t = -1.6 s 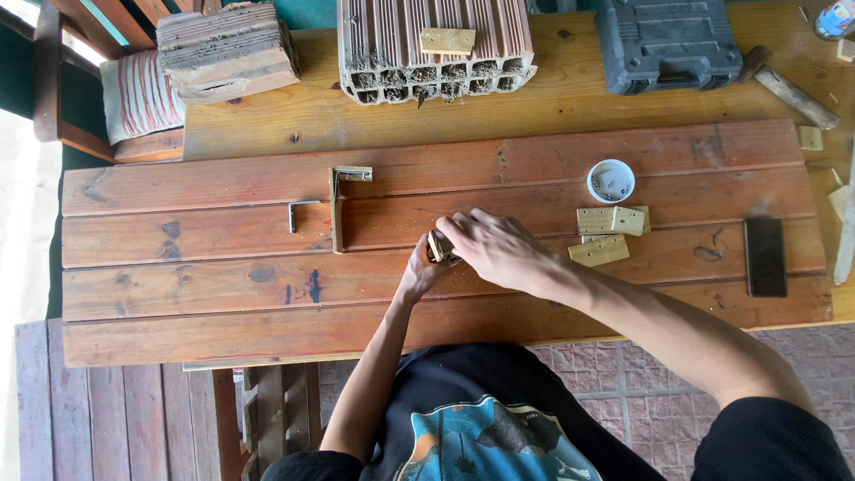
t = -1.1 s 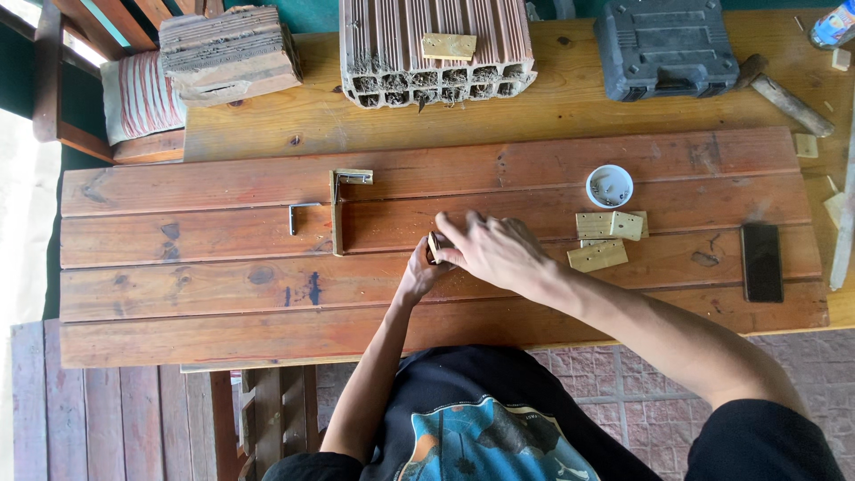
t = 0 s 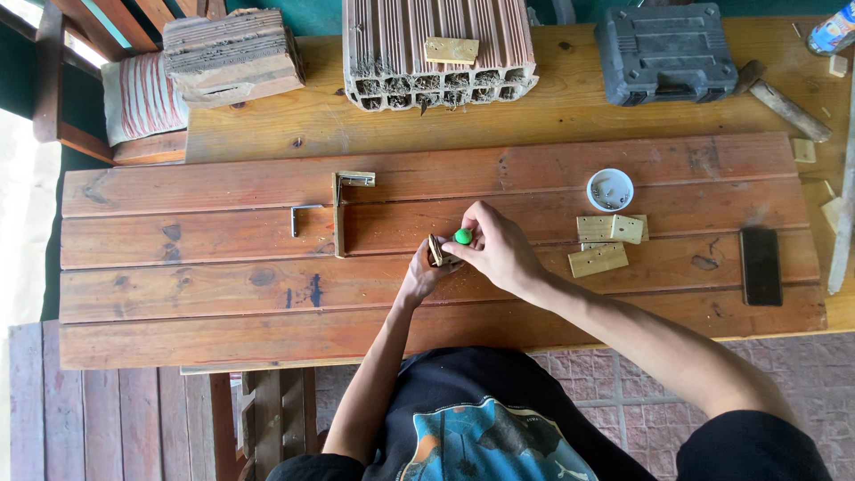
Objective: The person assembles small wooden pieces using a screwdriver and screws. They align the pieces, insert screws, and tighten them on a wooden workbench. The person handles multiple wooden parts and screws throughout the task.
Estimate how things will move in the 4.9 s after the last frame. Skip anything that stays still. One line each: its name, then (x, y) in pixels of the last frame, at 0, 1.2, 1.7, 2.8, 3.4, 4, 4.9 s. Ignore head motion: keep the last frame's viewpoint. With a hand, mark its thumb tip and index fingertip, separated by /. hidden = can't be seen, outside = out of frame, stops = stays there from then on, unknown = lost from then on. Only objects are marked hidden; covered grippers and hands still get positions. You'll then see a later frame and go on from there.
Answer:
screwdriver with green and black handle: (462, 238) (460, 229) (456, 218) (437, 227) (465, 207) (519, 224) (490, 266)
wooden pieces joined by a metal angle bracket: (441, 251) (445, 252) (442, 250) (430, 248) (466, 263) (439, 249) (425, 255)
left hand: (461, 267)/(446, 243) (458, 267)/(447, 242) (454, 269)/(445, 242) (451, 269)/(450, 243) (471, 278)/(478, 261) (442, 255)/(451, 256) (426, 267)/(422, 247)
right hand: (452, 249)/(467, 226) (457, 194)/(464, 212) (440, 209)/(451, 203) (427, 207)/(427, 204) (456, 171)/(458, 164) (540, 236)/(549, 239) (514, 272)/(501, 274)

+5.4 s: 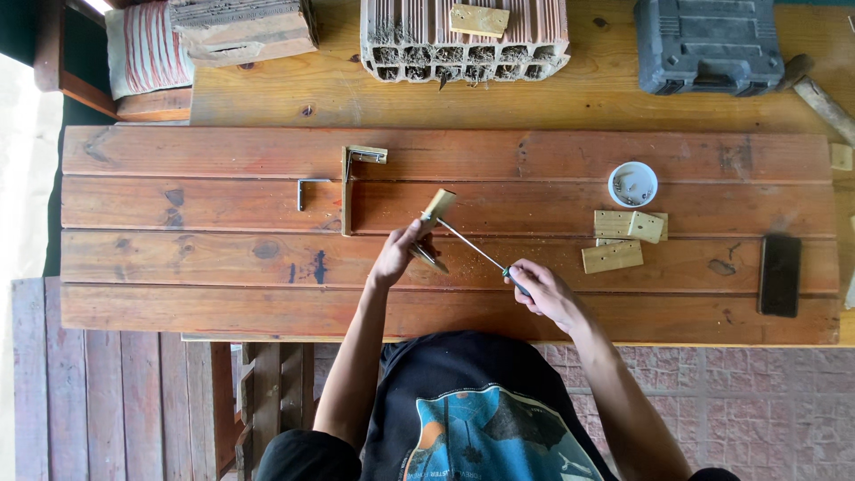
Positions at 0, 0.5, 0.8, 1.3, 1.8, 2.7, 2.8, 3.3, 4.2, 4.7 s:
screwdriver with green and black handle: (489, 258) (494, 261) (493, 262) (493, 264) (495, 269) stops
left hand: (422, 221)/(438, 231) (439, 224)/(445, 248) (439, 225)/(441, 253) stops
right hand: (512, 269)/(507, 281) (520, 274)/(512, 290) (517, 273)/(510, 289) (518, 273)/(511, 289) (511, 285)/(510, 286) (505, 288)/(504, 288) (502, 287)/(504, 290) (510, 279)/(502, 292) (511, 284)/(506, 290) (508, 290)/(506, 292)

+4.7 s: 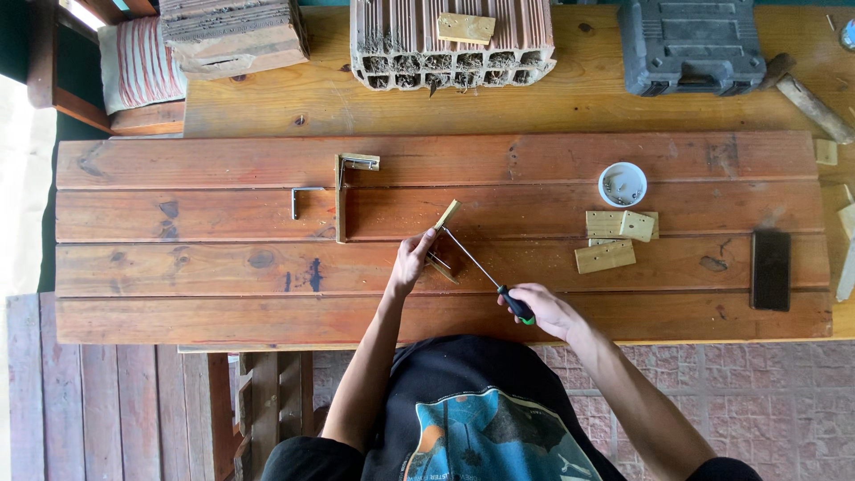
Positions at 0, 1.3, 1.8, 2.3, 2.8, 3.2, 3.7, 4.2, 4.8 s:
left hand: (435, 230)/(434, 255) (428, 229)/(432, 254) (429, 229)/(434, 254) (429, 229)/(432, 254) (430, 229)/(434, 254) (433, 227)/(438, 253) (434, 226)/(441, 251) (437, 228)/(448, 241) (434, 229)/(444, 233)
right hand: (505, 292)/(503, 295) (505, 288)/(499, 306) (504, 288)/(498, 303) (490, 295)/(490, 303) (492, 293)/(489, 304) (491, 305)/(496, 301) (492, 306)/(498, 304) (485, 309)/(492, 300) (492, 302)/(492, 307)

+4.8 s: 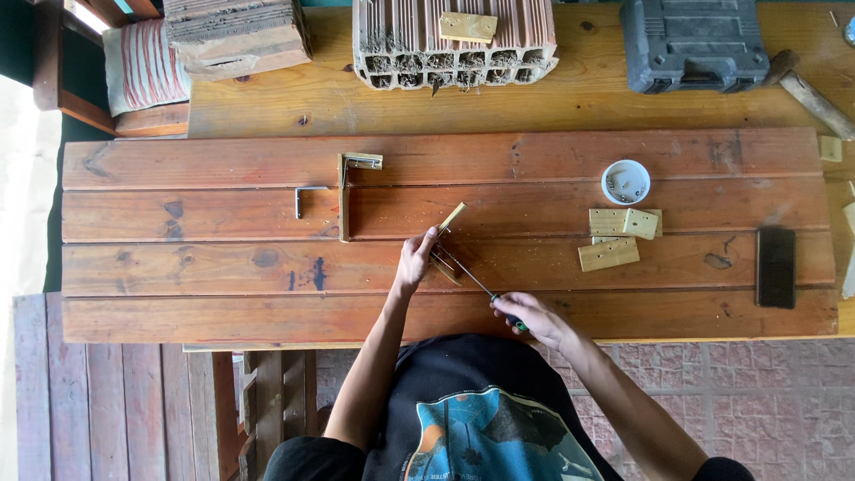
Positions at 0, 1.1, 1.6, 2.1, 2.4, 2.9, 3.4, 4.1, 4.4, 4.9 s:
screwdriver with green and black handle: (486, 290) (486, 292) (489, 286) (498, 273) (498, 271) (501, 275) (500, 274) (498, 265) (494, 268) (501, 275)
left hand: (437, 229)/(447, 232) (436, 230)/(445, 227) (433, 226)/(440, 226) (433, 230)/(442, 225) (443, 249)/(445, 244) (441, 245)/(447, 220) (439, 245)/(448, 222) (432, 246)/(442, 229) stops
right hand: (495, 301)/(495, 306) (497, 300)/(492, 306) (506, 294)/(499, 303) (522, 279)/(520, 290) (523, 282)/(516, 287) (526, 277)/(517, 292) (522, 282)/(520, 280) (520, 284)/(527, 274) (524, 270)/(520, 277) (517, 276)/(515, 279)

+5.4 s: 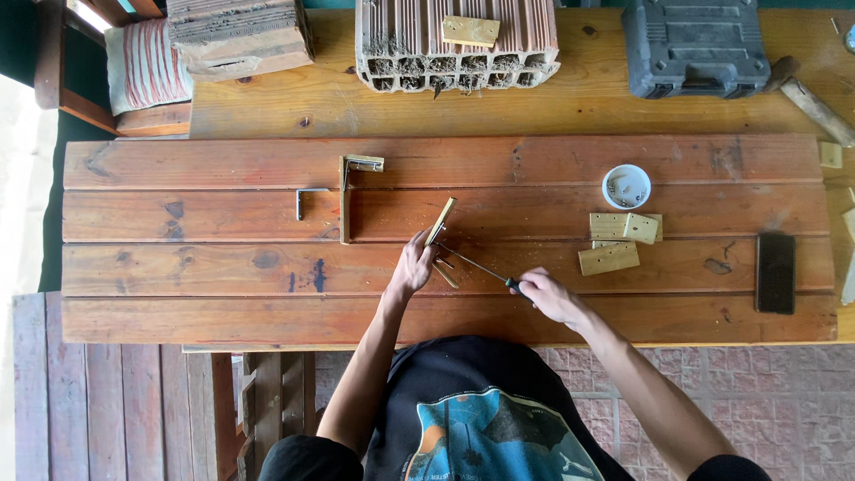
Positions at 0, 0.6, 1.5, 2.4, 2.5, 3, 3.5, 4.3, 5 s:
screwdriver with green and black handle: (497, 277) (494, 279) (493, 273) (492, 273) (492, 274) (494, 277) (496, 274) (527, 237) (527, 237)
wooden pieces joined by a metal angle bracket: (440, 242) (440, 242) (435, 242) (434, 241) (434, 241) (439, 241) (438, 243) (468, 259) (480, 258)
left hand: (433, 245)/(444, 230) (434, 247)/(445, 231) (429, 247)/(434, 250) (429, 247)/(433, 251) (428, 247)/(431, 252) (433, 248)/(437, 248) (431, 248)/(437, 249) (463, 255)/(463, 271) (477, 257)/(475, 270)
right hand: (519, 285)/(516, 283) (511, 303)/(515, 288) (521, 280)/(509, 288) (520, 281)/(509, 291) (519, 281)/(507, 291) (508, 295)/(512, 283) (512, 286)/(512, 283) (473, 230)/(474, 255) (483, 231)/(480, 248)

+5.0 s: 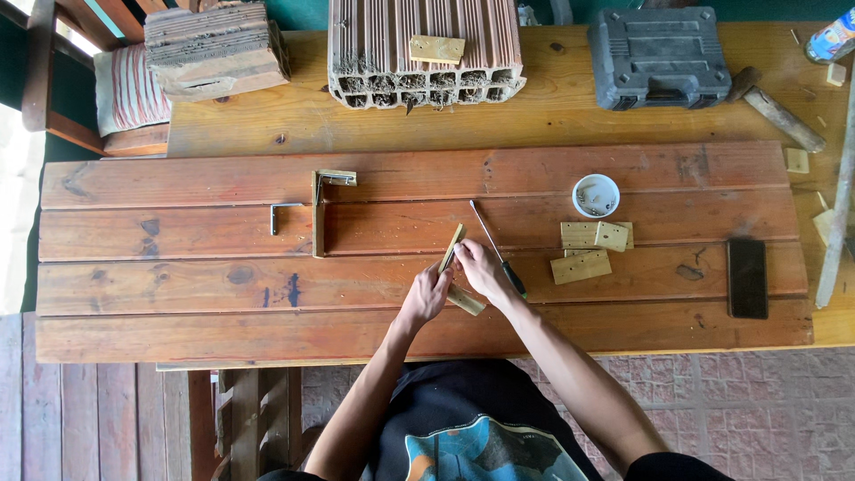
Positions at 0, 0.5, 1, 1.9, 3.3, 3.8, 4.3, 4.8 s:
wooden pieces joined by a metal angle bracket: (454, 270) (448, 266) (440, 259) (443, 263) (416, 262) (417, 260) stops
left hand: (451, 269)/(450, 282) (444, 266)/(445, 277) (437, 259)/(439, 270) (437, 257)/(439, 271) (404, 241)/(413, 254) (414, 234)/(426, 244) (412, 241)/(438, 234) (418, 243)/(439, 238)
right hand: (457, 243)/(455, 260) (452, 245)/(457, 252) (468, 252)/(456, 251) (437, 260)/(442, 258) (425, 269)/(424, 283) (417, 269)/(419, 278) (419, 265)/(416, 271) (423, 265)/(424, 268)

